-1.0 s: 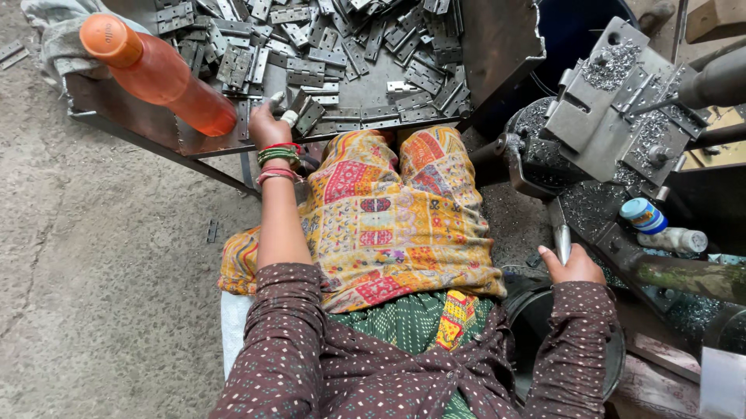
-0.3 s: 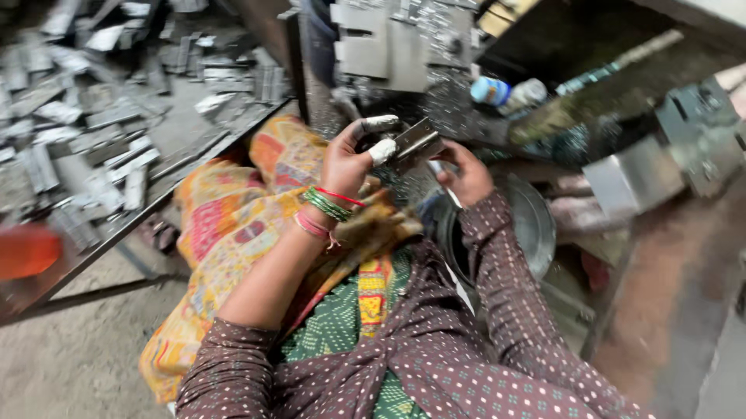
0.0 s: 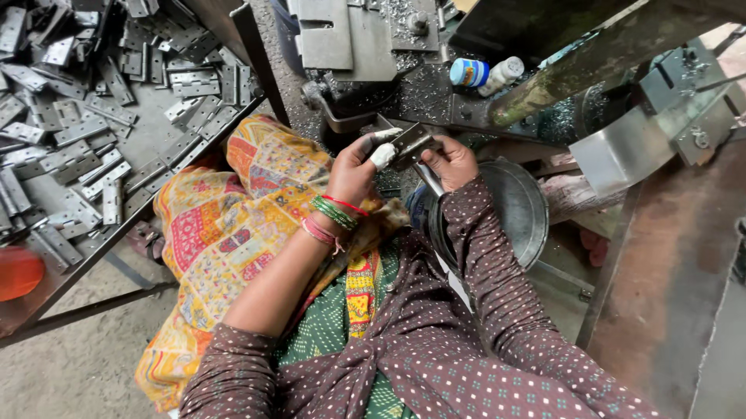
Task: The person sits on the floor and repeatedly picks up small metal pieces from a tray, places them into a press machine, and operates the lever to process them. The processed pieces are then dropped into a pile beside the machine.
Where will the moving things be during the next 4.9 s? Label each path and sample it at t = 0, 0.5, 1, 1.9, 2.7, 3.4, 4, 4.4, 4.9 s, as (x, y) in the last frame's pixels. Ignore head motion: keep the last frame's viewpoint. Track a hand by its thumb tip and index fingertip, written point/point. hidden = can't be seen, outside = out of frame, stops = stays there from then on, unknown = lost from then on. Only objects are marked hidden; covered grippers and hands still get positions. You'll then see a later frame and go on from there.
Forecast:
small steel hinge: (409, 145) (406, 154) (389, 103) outside outside outside (370, 15) (391, 68) (361, 33)
steel press lever handle: (430, 179) (430, 179) (430, 179) (408, 143) (402, 159) (402, 153) (408, 144) (412, 141) (412, 140)
left hand: (391, 151)/(395, 133) (391, 158)/(396, 146) (389, 134)/(394, 115) (368, 50)/(364, 46) (367, 26)/(362, 25) (366, 40)/(364, 45) (365, 46)/(363, 54) (380, 88)/(383, 66) (358, 57)/(340, 44)
right hand: (427, 155)/(426, 143) (424, 154)/(423, 147) (427, 143)/(413, 132) (399, 162)/(422, 148) (394, 174)/(410, 168) (396, 176)/(417, 165) (399, 161)/(423, 155) (401, 165)/(422, 161) (399, 163)/(424, 153)

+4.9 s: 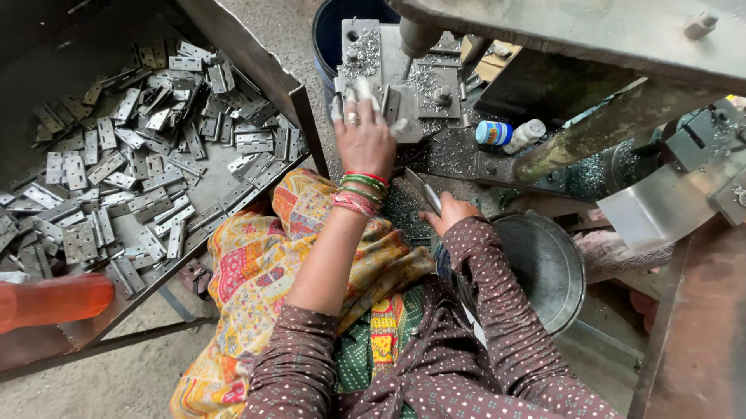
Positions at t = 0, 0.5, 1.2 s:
small steel hinge: (389, 106) (403, 95) (405, 86)
steel press lever handle: (429, 196) (432, 202) (425, 214)
left hand: (386, 125)/(371, 115) (396, 118)/(394, 115) (397, 96)/(394, 91)
right hand: (422, 216)/(446, 208) (423, 220)/(446, 215) (419, 227)/(437, 223)

